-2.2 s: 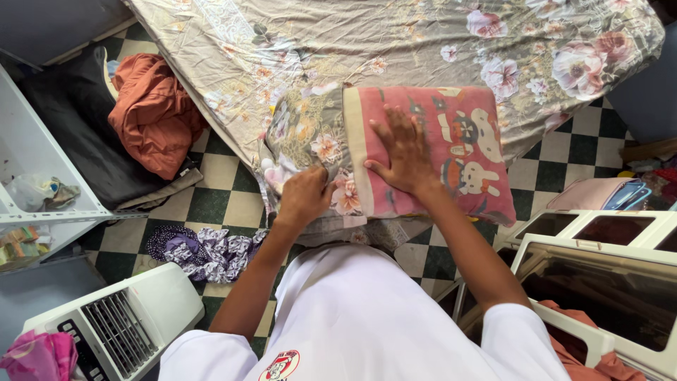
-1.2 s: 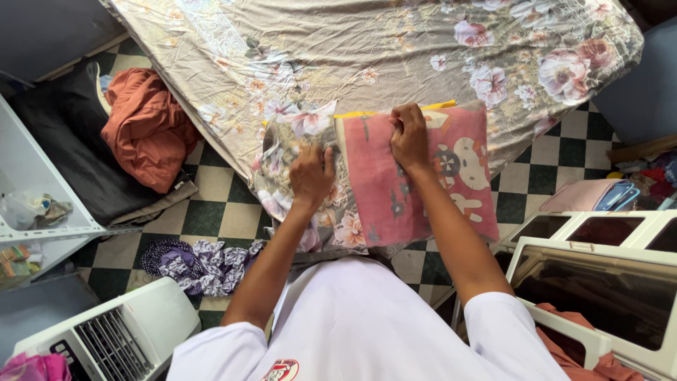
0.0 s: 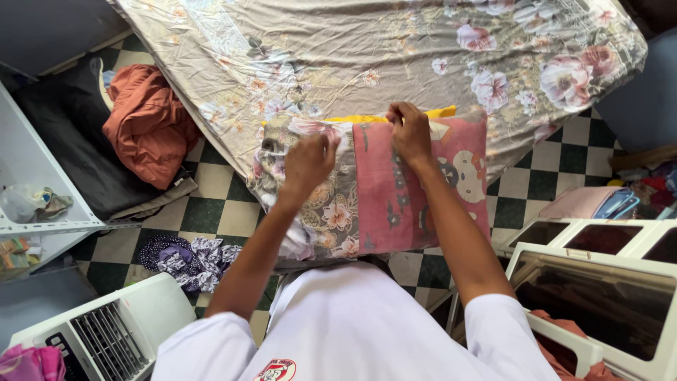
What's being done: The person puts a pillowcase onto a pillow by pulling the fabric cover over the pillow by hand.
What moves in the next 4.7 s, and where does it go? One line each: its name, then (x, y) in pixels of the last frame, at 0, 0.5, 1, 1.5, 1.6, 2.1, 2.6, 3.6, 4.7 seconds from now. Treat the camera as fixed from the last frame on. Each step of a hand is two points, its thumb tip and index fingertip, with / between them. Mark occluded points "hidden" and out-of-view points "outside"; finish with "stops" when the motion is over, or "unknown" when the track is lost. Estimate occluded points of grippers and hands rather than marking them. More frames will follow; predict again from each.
pink cartoon-print pillow: (398, 185) (394, 194) (397, 192) (414, 191) (421, 179) (401, 179) (403, 181) (411, 187) (412, 184)
grey floral pillowcase: (309, 190) (307, 199) (311, 196) (306, 200) (305, 190) (292, 191) (296, 187) (296, 206) (295, 196)
left hand: (338, 139)/(326, 157) (320, 138)/(313, 133) (323, 138)/(317, 133) (335, 162)/(327, 148) (332, 155)/(324, 142) (321, 159)/(311, 138) (321, 161)/(311, 140) (318, 180)/(307, 161) (304, 171)/(311, 170)
right hand: (391, 114)/(393, 111) (369, 124)/(375, 124) (375, 130)/(381, 136) (398, 138)/(403, 152) (404, 138)/(408, 151) (386, 173)/(395, 185) (372, 160)/(372, 153) (372, 159)/(374, 152) (382, 141)/(383, 141)

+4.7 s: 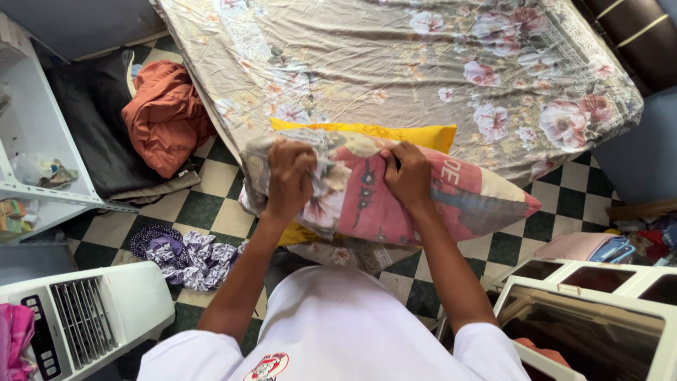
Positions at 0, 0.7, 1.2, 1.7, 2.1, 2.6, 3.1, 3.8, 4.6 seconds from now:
pink cartoon-print pillow: (407, 194) (417, 198) (413, 198) (417, 202) (420, 201) (416, 201) (414, 200) (416, 207) (432, 201)
grey floral pillowcase: (294, 185) (304, 186) (309, 184) (317, 186) (314, 189) (310, 194) (309, 190) (313, 195) (312, 197)
left hand: (307, 163)/(313, 163) (351, 178)/(346, 158) (345, 157)/(316, 154) (360, 137)/(353, 134) (366, 149)/(349, 146) (341, 166)/(329, 153) (337, 163)/(327, 151) (339, 165)/(329, 153) (341, 187)/(333, 177)
right hand: (385, 151)/(386, 150) (383, 154)/(388, 154) (384, 158)/(388, 156) (385, 164)/(387, 159) (388, 162)/(389, 160) (385, 155)/(395, 155) (382, 152)/(391, 156) (381, 157)/(392, 156) (403, 160)/(410, 173)

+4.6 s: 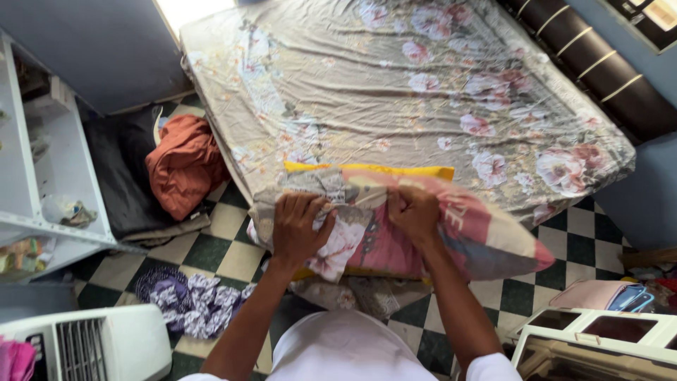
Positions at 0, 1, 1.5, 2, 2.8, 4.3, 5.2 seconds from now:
pink cartoon-print pillow: (418, 224) (375, 211) (376, 219) (373, 220) (375, 220) (386, 238) (384, 236)
grey floral pillowcase: (307, 220) (279, 205) (279, 217) (277, 207) (283, 206) (301, 239) (303, 225)
left hand: (333, 211)/(326, 202) (312, 231)/(297, 242) (301, 264)/(295, 271) (304, 190)/(291, 194) (318, 188)/(306, 194) (329, 171)/(323, 170) (334, 174)/(326, 176)
right hand: (390, 188)/(398, 200) (337, 216)/(349, 216) (327, 174)/(338, 155) (332, 178)/(343, 162) (335, 189)/(347, 170) (354, 180)/(364, 181) (362, 179)/(372, 187)

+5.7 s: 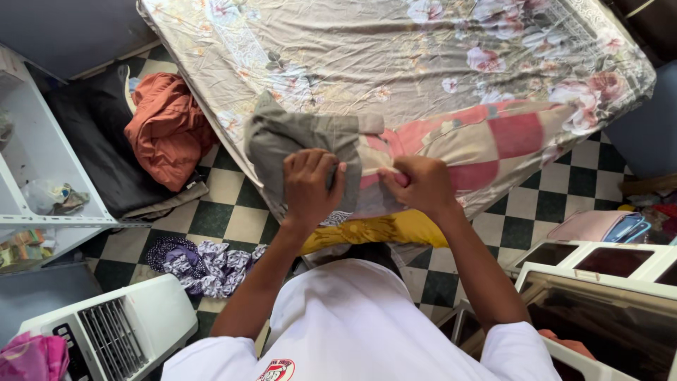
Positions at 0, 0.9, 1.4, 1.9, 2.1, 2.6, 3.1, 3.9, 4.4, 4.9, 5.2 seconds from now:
pink cartoon-print pillow: (413, 164) (397, 184) (398, 181) (394, 179) (395, 177) (394, 176) (396, 179) (412, 180) (405, 170) (394, 184) (393, 190)
grey floral pillowcase: (301, 164) (291, 188) (292, 192) (298, 197) (299, 195) (296, 191) (298, 190) (305, 186) (303, 171) (301, 191) (302, 195)
left hand: (342, 164)/(335, 163) (329, 162)/(320, 157) (336, 183)/(334, 182) (281, 156)/(269, 135) (285, 160)/(275, 166) (297, 180)/(281, 177) (301, 204)/(290, 161) (315, 209)/(307, 183) (313, 226)/(307, 199) (341, 182)/(325, 174) (339, 186)/(336, 182)
right hand: (382, 169)/(405, 176) (368, 147)/(377, 150) (366, 134)/(377, 141) (368, 138)/(378, 142) (366, 136)/(377, 140) (368, 134)/(378, 139) (366, 139)/(374, 132) (403, 124)/(404, 137) (390, 140)/(394, 154) (365, 181)/(374, 178) (356, 156)/(361, 127)

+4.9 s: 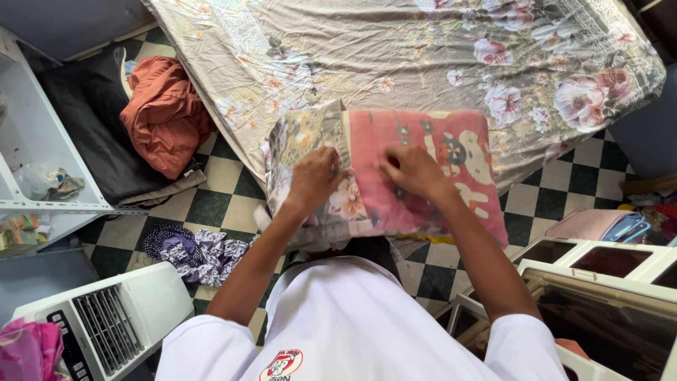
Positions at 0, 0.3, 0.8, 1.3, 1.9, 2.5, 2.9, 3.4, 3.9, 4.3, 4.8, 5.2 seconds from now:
pink cartoon-print pillow: (407, 175) (405, 181) (408, 184) (406, 192) (406, 186) (419, 182) (422, 183) (419, 188) (432, 191) (435, 158) (430, 158) (431, 166)
grey floral pillowcase: (312, 178) (312, 182) (316, 187) (318, 195) (318, 196) (338, 191) (342, 195) (340, 210) (342, 207) (321, 167) (327, 162) (324, 163)
left hand: (353, 171)/(337, 162) (351, 175)/(347, 171) (367, 195)/(358, 194) (350, 124)/(343, 124) (343, 125)/(337, 130) (344, 120)/(346, 118) (343, 117)/(344, 118) (356, 126)/(346, 138) (373, 125)/(367, 132) (365, 147)/(365, 140) (363, 193)/(362, 170) (346, 187)/(348, 181)
right hand: (378, 171)/(387, 168) (369, 145)/(376, 115) (370, 150)/(375, 123) (383, 122)/(388, 114) (378, 120)/(378, 121) (379, 118)/(379, 121) (382, 119)/(381, 118) (381, 124)/(385, 125) (402, 124)/(401, 131) (409, 121)/(406, 114) (397, 147)/(400, 141) (353, 166)/(359, 125)

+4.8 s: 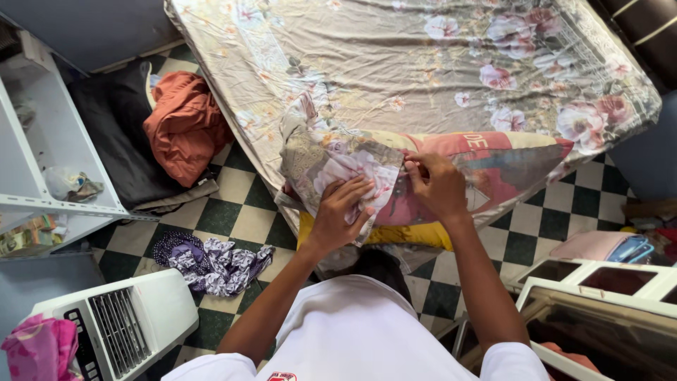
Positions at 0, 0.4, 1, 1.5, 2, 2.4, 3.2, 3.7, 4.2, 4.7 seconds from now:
pink cartoon-print pillow: (439, 178) (440, 185) (429, 184) (433, 183) (427, 191) (433, 193) (419, 208) (441, 207) (421, 195) (415, 205)
grey floral pillowcase: (338, 178) (336, 178) (324, 191) (328, 192) (327, 199) (326, 195) (332, 200) (347, 199) (320, 184) (322, 191)
left hand: (372, 210)/(372, 187) (356, 203)/(358, 197) (279, 172)/(274, 181) (291, 198)/(287, 204) (358, 156)/(348, 146) (344, 154)/(336, 152) (368, 167)/(359, 163) (379, 183)/(373, 177) (372, 189)/(359, 189) (362, 192)/(355, 195)
right hand: (407, 166)/(410, 161) (363, 183)/(371, 144) (353, 186)/(354, 156) (363, 177)/(363, 153) (371, 165)/(369, 155) (390, 180)/(396, 150) (398, 168)/(406, 165) (413, 175)/(434, 181) (403, 217)/(415, 205) (399, 180)/(408, 160)

